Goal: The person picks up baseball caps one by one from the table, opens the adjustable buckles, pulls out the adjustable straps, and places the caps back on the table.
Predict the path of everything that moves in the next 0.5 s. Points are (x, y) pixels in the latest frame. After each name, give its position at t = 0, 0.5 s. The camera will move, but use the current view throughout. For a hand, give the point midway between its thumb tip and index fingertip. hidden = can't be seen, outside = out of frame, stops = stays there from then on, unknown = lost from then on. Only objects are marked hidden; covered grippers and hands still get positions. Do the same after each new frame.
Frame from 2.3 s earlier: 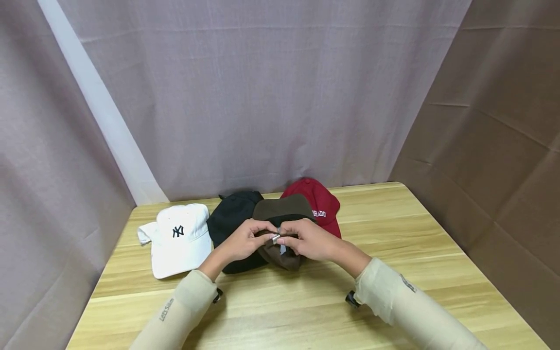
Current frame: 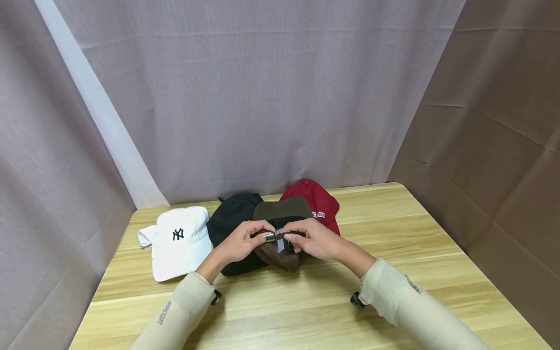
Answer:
right hand: (291, 240) (301, 226)

